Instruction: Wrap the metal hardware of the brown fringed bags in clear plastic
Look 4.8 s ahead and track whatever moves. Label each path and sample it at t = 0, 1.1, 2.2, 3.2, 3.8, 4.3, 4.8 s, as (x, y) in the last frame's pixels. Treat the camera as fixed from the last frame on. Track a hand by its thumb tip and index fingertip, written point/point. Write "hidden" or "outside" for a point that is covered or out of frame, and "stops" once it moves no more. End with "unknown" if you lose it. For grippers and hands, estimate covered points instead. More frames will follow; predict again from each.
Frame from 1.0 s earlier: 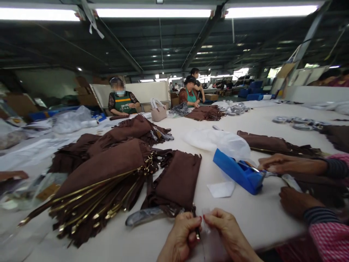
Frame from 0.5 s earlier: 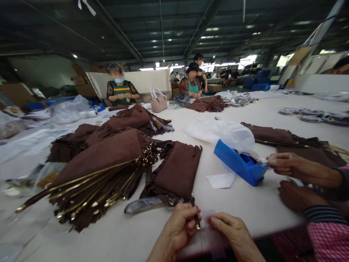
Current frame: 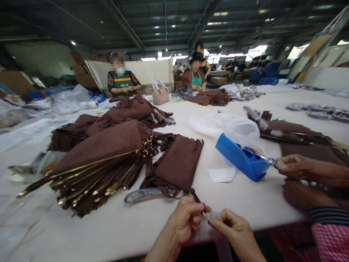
clear plastic sleeve: (220, 234) hidden (219, 236) (222, 235) (221, 235) (217, 233) (214, 229)
left hand: (206, 206)/(202, 205) (207, 210)/(203, 206) (205, 200)/(200, 202) (205, 201)/(202, 200) (204, 202)/(201, 200) (205, 204)/(204, 203) (192, 189)/(198, 195)

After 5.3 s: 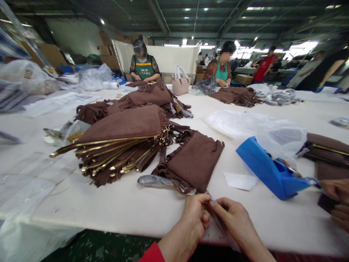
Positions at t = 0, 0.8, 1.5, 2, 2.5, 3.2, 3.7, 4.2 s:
brown fringed bag: (195, 160) (192, 173) stops
clear plastic sleeve: (218, 217) (194, 245) (196, 241) (198, 234) (199, 230) (202, 241) (200, 242) (197, 246)
left hand: (207, 197)/(208, 202) (177, 224)/(180, 216) (178, 221)/(189, 220) (190, 230)/(190, 221) (192, 226)/(193, 219) (185, 223)/(191, 225) (184, 212)/(187, 217) (192, 213)/(188, 220)
right hand: (210, 201)/(210, 211) (186, 222)/(190, 233) (189, 218)/(189, 228) (190, 220)/(190, 224) (190, 212)/(194, 223) (192, 211)/(196, 225) (191, 210)/(193, 220) (189, 209)/(191, 219)

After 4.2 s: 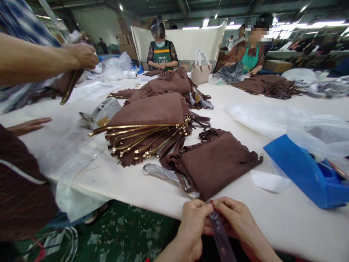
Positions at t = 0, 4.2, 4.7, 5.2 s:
clear plastic sleeve: (220, 237) hidden (205, 205) (207, 209)
piece of clear tape: hidden outside (232, 215) (209, 206)
right hand: (211, 200)/(212, 210) outside (239, 214)/(239, 224) (208, 205)/(215, 212)

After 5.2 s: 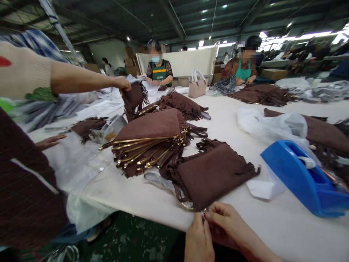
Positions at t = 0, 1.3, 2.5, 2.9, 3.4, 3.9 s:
clear plastic sleeve: (204, 217) (205, 218) (201, 238) (199, 230) (202, 230) (204, 233)
left hand: (205, 218)/(210, 220) (205, 217)/(204, 222) (201, 215)/(199, 220) (198, 214)/(198, 220) (197, 213)/(199, 220) (199, 214)/(202, 218)
right hand: (203, 212)/(212, 219) (209, 218)/(210, 220) (209, 219)/(207, 218) (212, 224)/(207, 220) (210, 225)/(205, 220) (207, 228)/(202, 218)

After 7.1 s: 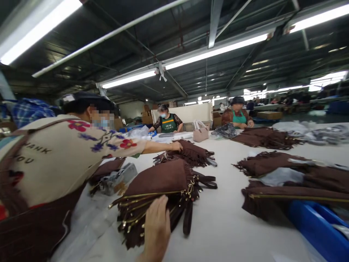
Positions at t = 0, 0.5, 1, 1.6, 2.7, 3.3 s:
brown fringed bag: (158, 180) (183, 198) (218, 223) (221, 241) (213, 247) (215, 247)

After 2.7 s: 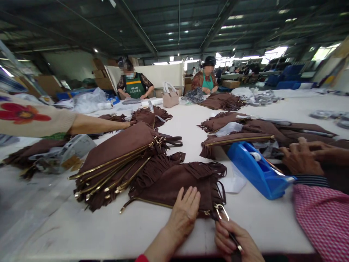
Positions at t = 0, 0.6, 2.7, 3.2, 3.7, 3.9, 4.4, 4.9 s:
clear plastic sleeve: hidden hidden (234, 187) (240, 186) (247, 187) (254, 197) (288, 213) (321, 258)
left hand: (199, 209)/(200, 194) (193, 207)/(197, 195) (192, 205)/(197, 196) (229, 202)/(235, 189) (239, 194)/(243, 183) (239, 197)/(244, 186) (232, 192)/(248, 187) (279, 250)/(273, 253)
right hand: (219, 221)/(222, 225) (225, 235)/(221, 230) unknown

